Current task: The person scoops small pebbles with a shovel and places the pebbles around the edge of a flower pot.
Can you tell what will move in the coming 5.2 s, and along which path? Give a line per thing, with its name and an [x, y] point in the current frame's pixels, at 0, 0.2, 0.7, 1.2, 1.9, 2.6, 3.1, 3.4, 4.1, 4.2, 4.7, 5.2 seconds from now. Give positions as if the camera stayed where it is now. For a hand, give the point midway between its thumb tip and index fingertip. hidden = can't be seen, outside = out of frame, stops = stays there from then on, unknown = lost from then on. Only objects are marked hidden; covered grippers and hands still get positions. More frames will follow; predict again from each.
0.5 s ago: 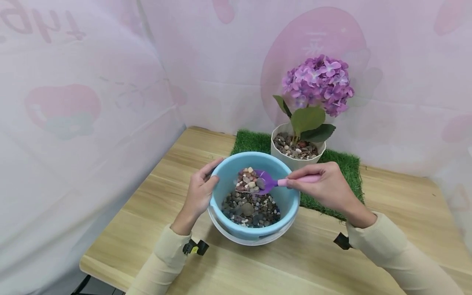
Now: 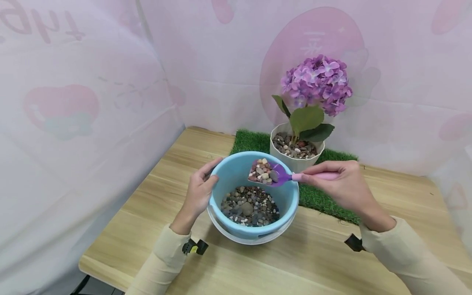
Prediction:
small purple shovel with pink handle: [286, 177] [295, 173] [309, 168] [321, 161] [326, 158] [323, 145] [321, 141] [321, 138] [327, 134] [330, 135] [344, 143] [368, 157]
scoopful of small pebbles: [263, 172] [271, 168] [286, 159] [298, 151] [306, 150] hidden hidden hidden hidden hidden hidden hidden
right hand: [296, 178] [305, 174] [321, 168] [330, 162] [332, 157] [322, 145] [320, 142] [317, 140] [323, 140] [326, 140] [343, 144] [369, 158]

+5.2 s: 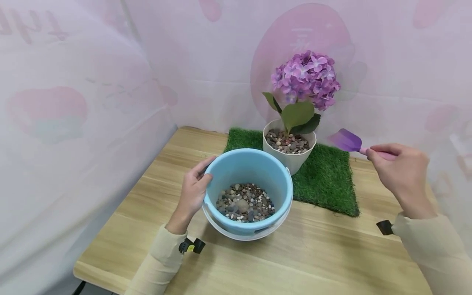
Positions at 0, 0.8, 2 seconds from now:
small purple shovel with pink handle: [359, 148] [388, 174] [380, 193]
right hand: [360, 150] [383, 175] [375, 203]

